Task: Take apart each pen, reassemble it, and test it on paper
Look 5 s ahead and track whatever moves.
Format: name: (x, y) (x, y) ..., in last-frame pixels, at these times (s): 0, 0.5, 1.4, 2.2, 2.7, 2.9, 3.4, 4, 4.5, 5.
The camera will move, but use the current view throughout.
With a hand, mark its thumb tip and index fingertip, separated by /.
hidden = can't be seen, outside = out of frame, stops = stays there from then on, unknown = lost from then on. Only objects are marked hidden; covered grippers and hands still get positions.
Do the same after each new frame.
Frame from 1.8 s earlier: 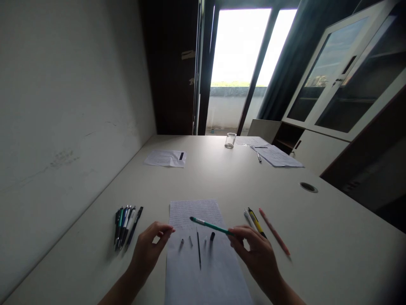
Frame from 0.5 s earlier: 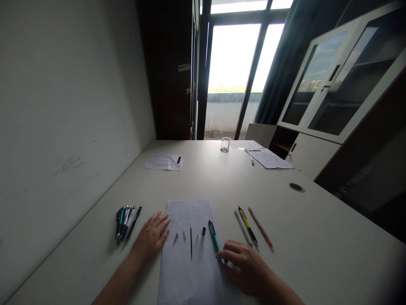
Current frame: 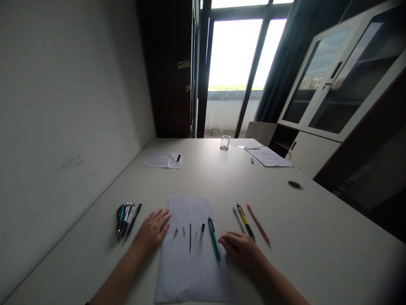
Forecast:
right hand: (222, 241)/(219, 246) (223, 240)/(220, 246) (222, 241)/(216, 232) (220, 240)/(216, 232) (224, 244)/(219, 234) (225, 244)/(220, 235) (224, 244)/(220, 235) (219, 245)/(225, 252) (217, 246)/(220, 254) (221, 248)/(225, 256)

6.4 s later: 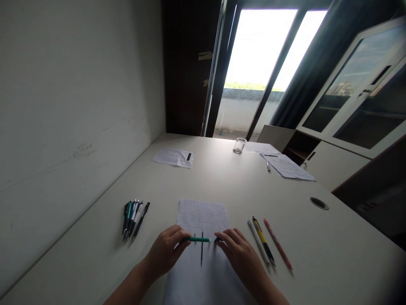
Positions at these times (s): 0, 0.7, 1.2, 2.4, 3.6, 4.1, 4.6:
black pen grip sleeve: (218, 240) (215, 241) (207, 249) (202, 240) (203, 244) (195, 232) (192, 233)
right hand: (220, 243)/(214, 236) (222, 246)/(220, 241) (212, 253)/(209, 248) (218, 243)/(212, 241) (214, 250)/(213, 246) (215, 247)/(209, 243) (208, 260)/(205, 261)

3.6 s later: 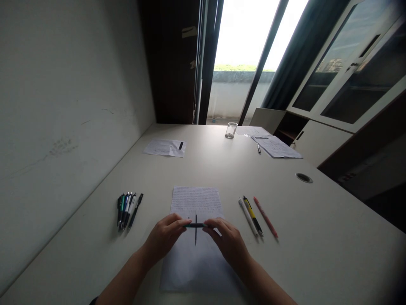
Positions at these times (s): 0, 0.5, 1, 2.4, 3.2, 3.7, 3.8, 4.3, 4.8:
green pen barrel: (188, 225) (180, 219) (178, 220) (180, 220) (183, 222) (183, 222) (183, 222) (184, 223) (186, 226)
black pen grip sleeve: (197, 225) (188, 216) (185, 217) (188, 219) (190, 222) (192, 222) (192, 222) (193, 223) (194, 227)
thin ink refill: (196, 230) (196, 230) (197, 229) (215, 223) (205, 220) (201, 222) (201, 222) (202, 223) hidden
left hand: (184, 229)/(191, 222) (180, 223)/(184, 221) (178, 222)/(183, 221) (179, 223)/(184, 223) (180, 225)/(185, 225) (180, 225)/(186, 225) (180, 226)/(186, 225) (181, 226)/(186, 226) (182, 229)/(187, 228)
right hand: (206, 229)/(205, 226) (207, 227)/(201, 224) (202, 239)/(199, 240) (217, 228)/(214, 225) (223, 221)/(221, 217) (214, 225)/(213, 220) (214, 225)/(212, 223) (209, 229)/(206, 227) (206, 229)/(204, 231)

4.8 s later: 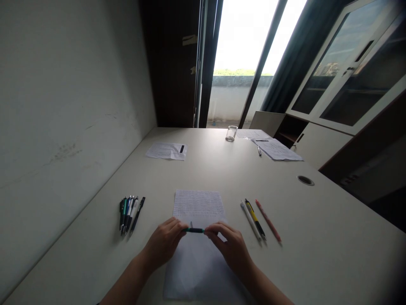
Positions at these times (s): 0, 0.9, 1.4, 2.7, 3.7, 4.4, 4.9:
green pen barrel: (188, 230) (176, 218) (177, 219) (180, 221) (172, 214) (172, 215) (176, 219)
black pen grip sleeve: (197, 230) (183, 216) (185, 217) (188, 221) (179, 211) (179, 213) (184, 218)
small pen spring: (192, 225) (192, 225) (190, 223) (194, 219) (186, 209) (186, 210) (191, 216)
silver pen tip cone: hidden (183, 227) (183, 227) (183, 227) (183, 227) (186, 228) (198, 215)
left hand: (184, 233)/(190, 232) (175, 221)/(179, 219) (175, 222)/(181, 221) (178, 225)/(182, 223) (169, 217)/(174, 216) (169, 218)/(175, 217) (172, 222)/(180, 220)
right hand: (208, 233)/(207, 235) (195, 229)/(189, 221) (195, 228)/(191, 223) (200, 220)/(199, 221) (191, 234)/(181, 225) (192, 232)/(185, 231) (200, 217)/(199, 215)

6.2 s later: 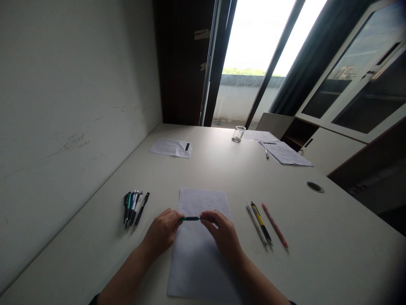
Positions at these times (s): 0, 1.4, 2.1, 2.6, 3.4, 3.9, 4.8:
green pen barrel: (183, 219) (186, 221) (186, 221) (186, 221) (187, 222) (188, 222) (198, 234)
black pen grip sleeve: (192, 219) (193, 221) (194, 221) (194, 221) (195, 223) (195, 223) (207, 237)
left hand: (179, 221)/(186, 220) (181, 224)/(187, 222) (181, 223)/(187, 222) (181, 223)/(186, 221) (183, 223)/(188, 221) (183, 223)/(188, 221) (192, 236)/(197, 230)
right hand: (203, 220)/(202, 216) (201, 224)/(201, 221) (202, 223)/(200, 223) (201, 224)/(200, 221) (204, 223)/(203, 228) (202, 226)/(202, 229) (209, 242)/(208, 241)

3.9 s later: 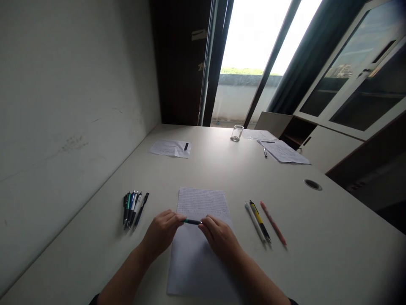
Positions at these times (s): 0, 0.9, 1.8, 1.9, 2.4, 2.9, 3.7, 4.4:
green pen barrel: (187, 221) (197, 233) (246, 223) (246, 223) (250, 218) (250, 218) (258, 219) (240, 213)
black pen grip sleeve: (194, 222) (206, 236) (244, 239) (241, 237) (243, 229) (243, 228) (240, 215) (228, 212)
silver pen tip cone: (201, 223) hidden (242, 249) (237, 246) (238, 236) (238, 236) (231, 213) (221, 211)
left hand: (181, 222)/(187, 220) (191, 235)/(195, 229) (183, 208)/(187, 202) (183, 211)/(187, 201) (183, 220)/(187, 205) (183, 220)/(187, 207) (216, 254)/(224, 245) (219, 263)/(222, 234)
right hand: (201, 225)/(201, 228) (208, 240)/(207, 239) (245, 223)/(249, 201) (247, 220)/(252, 201) (253, 214)/(259, 199) (253, 213)/(257, 201) (249, 214)/(251, 216) (224, 207)/(225, 213)

